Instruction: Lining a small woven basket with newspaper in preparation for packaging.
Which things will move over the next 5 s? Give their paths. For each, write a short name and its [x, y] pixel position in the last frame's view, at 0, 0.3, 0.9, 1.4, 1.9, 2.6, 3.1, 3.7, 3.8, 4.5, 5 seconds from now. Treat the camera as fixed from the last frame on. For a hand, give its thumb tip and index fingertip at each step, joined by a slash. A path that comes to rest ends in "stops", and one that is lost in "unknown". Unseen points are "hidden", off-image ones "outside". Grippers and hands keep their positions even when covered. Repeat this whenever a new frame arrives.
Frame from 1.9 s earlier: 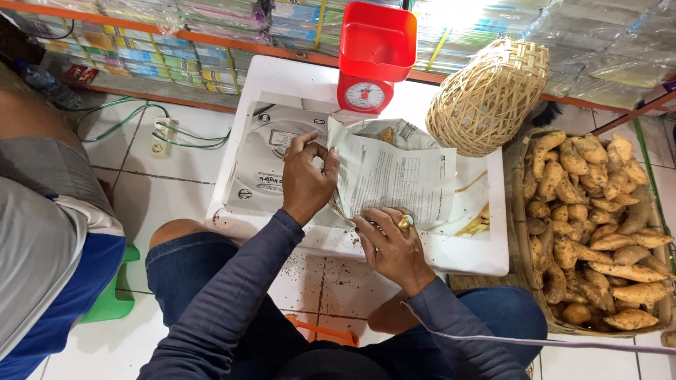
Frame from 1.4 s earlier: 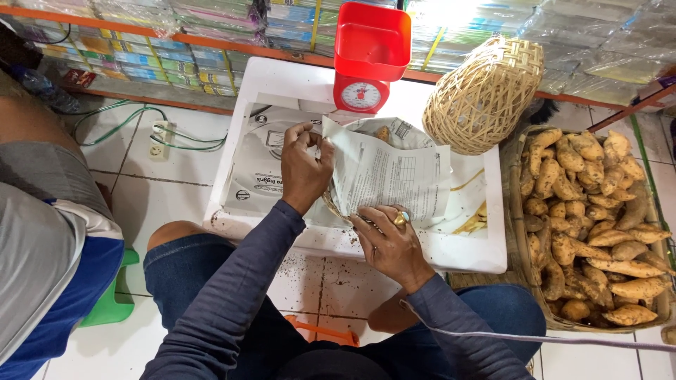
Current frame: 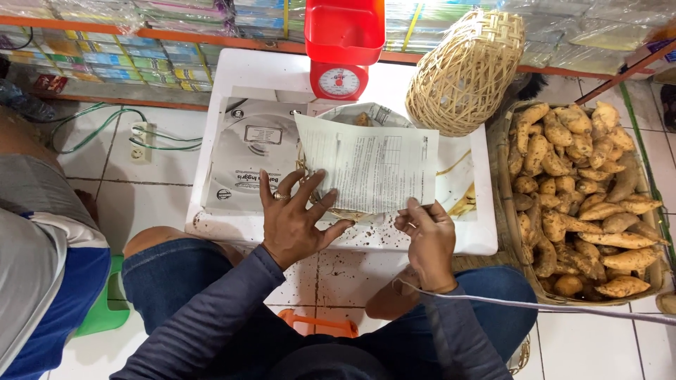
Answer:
left hand: [354, 221]/[336, 197] [365, 236]/[354, 186] [406, 176]/[402, 119] [409, 146]/[404, 150] [418, 149]/[417, 149] [420, 149]/[419, 113] [379, 225]/[382, 204] [375, 225]/[386, 207] [373, 227]/[387, 208] [370, 219]/[373, 209] [368, 214]/[374, 205]
right hand: [412, 201]/[411, 205] [415, 200]/[418, 203] [424, 203]/[446, 181] [416, 211]/[433, 180] [410, 184]/[410, 166] [408, 182]/[416, 156] [408, 179]/[442, 145] [393, 198]/[414, 178] [392, 196]/[412, 177] [394, 197]/[416, 184] [431, 165]/[451, 147]

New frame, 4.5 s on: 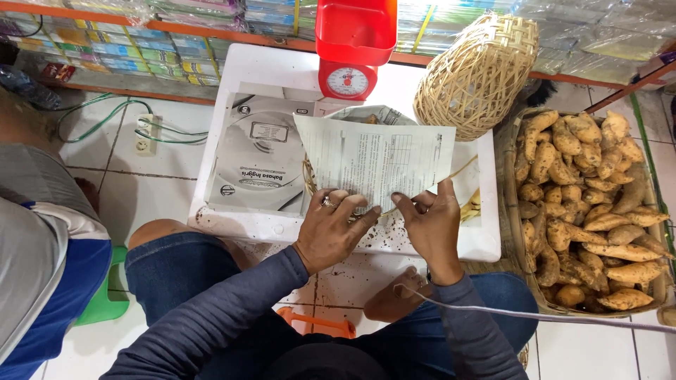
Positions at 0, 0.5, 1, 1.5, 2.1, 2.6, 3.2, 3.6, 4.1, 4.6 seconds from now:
printed paper sheet: [374, 161] [370, 162] [369, 161] [369, 166] [366, 169] stops
left hand: [374, 222]/[377, 212] [372, 217]/[379, 208] [372, 219]/[378, 211] [415, 161]/[405, 115] [421, 123]/[437, 112] [415, 149]/[433, 128] [403, 172]/[418, 159] [404, 183]/[428, 153] [425, 166]/[445, 138] [427, 158]/[443, 128]
right hand: [399, 200]/[421, 188] [438, 170]/[459, 152] [424, 175]/[449, 161] [428, 185]/[436, 173] [425, 178]/[427, 173] [417, 184]/[417, 177] [412, 191]/[416, 176] [413, 191]/[418, 176] [414, 189]/[424, 171] [409, 192]/[422, 169]

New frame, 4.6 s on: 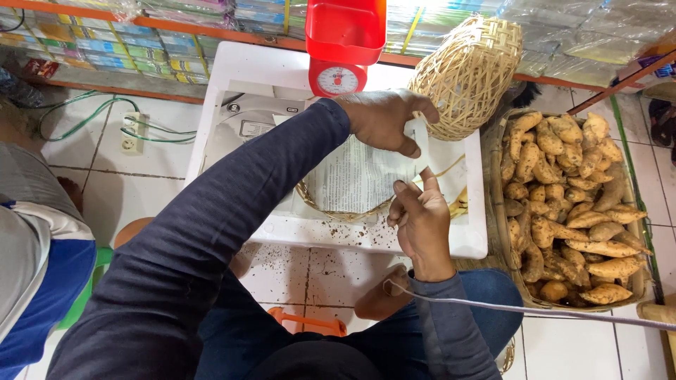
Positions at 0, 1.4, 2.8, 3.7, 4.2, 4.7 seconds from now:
printed paper sheet: [356, 169] [355, 167] [358, 168] [356, 166] [349, 164] [344, 161]
left hand: [416, 154]/[431, 125] [408, 135]/[417, 138] [416, 141]/[415, 137] [403, 156]/[394, 145] [384, 196]/[398, 137] [302, 156]/[286, 149]
right hand: [399, 188]/[411, 166] [405, 185]/[411, 169] [411, 177]/[406, 181] [405, 177]/[413, 192] [395, 184]/[406, 167] [376, 169]/[384, 160]

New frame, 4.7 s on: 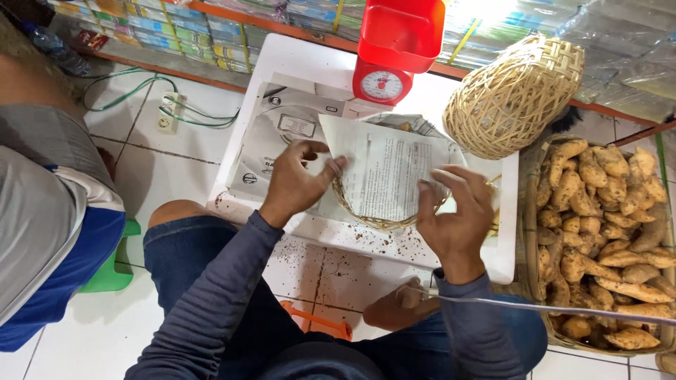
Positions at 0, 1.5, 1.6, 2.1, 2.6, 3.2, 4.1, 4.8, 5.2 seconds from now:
printed paper sheet: [387, 171] [396, 181] stops
left hand: [344, 161]/[327, 151] [354, 167]/[348, 161] [363, 174]/[354, 165] [359, 173]/[354, 170] [356, 169]/[351, 154] [351, 164]/[342, 174] [358, 161]/[354, 149] [358, 155]/[357, 149] [359, 155]/[358, 152]
right hand: [419, 183]/[430, 175] [371, 147]/[346, 140] [375, 148]/[349, 137] [371, 148]/[364, 145] [379, 151]/[357, 116] [369, 129]/[363, 123] [381, 146]/[369, 117] [361, 145]/[355, 135] [366, 127]/[357, 136]

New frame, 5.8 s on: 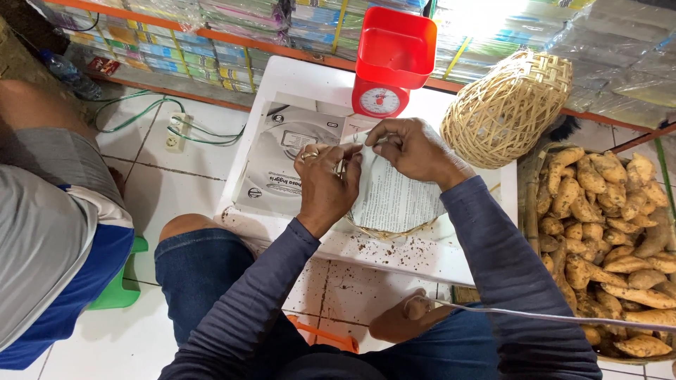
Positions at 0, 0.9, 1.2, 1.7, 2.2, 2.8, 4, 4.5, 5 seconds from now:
left hand: [359, 157]/[360, 151] [364, 163]/[359, 146] [365, 160]/[364, 140] [369, 156]/[368, 151] [363, 156]/[361, 154] [360, 164]/[344, 153] [382, 212]/[367, 164] [399, 220]/[390, 168] [450, 156]/[455, 140]
right hand: [375, 145]/[366, 143] [368, 156]/[356, 141] [372, 151]/[362, 135] [376, 157]/[368, 146] [373, 154]/[367, 147] [364, 147]/[370, 144] [435, 177]/[451, 165] [449, 182]/[455, 167] [456, 180]/[458, 167]

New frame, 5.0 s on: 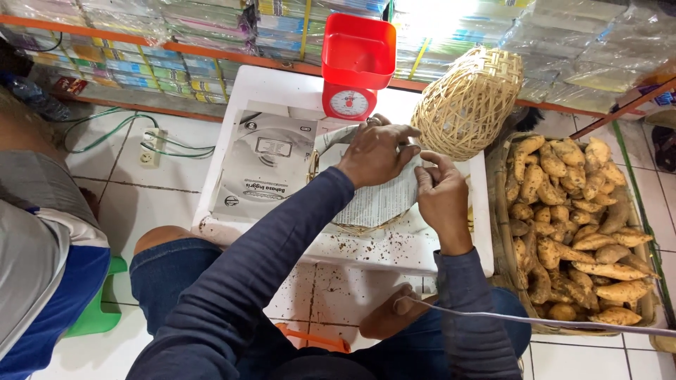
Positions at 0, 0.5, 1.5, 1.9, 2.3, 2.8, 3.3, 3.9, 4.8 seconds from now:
left hand: [414, 148]/[418, 132] [412, 150]/[419, 137] [416, 152]/[408, 150] [419, 152]/[411, 152] [422, 142]/[413, 149] [417, 144]/[425, 134] [411, 151]/[421, 156] [414, 154]/[420, 153] [409, 155]/[405, 157]
right hand: [421, 170]/[422, 157] [414, 172]/[422, 164] [413, 190]/[438, 181] [414, 188]/[426, 182] [412, 173]/[421, 170] [414, 167]/[417, 162] [410, 167]/[416, 158] [411, 165]/[420, 155] [412, 163]/[409, 171]

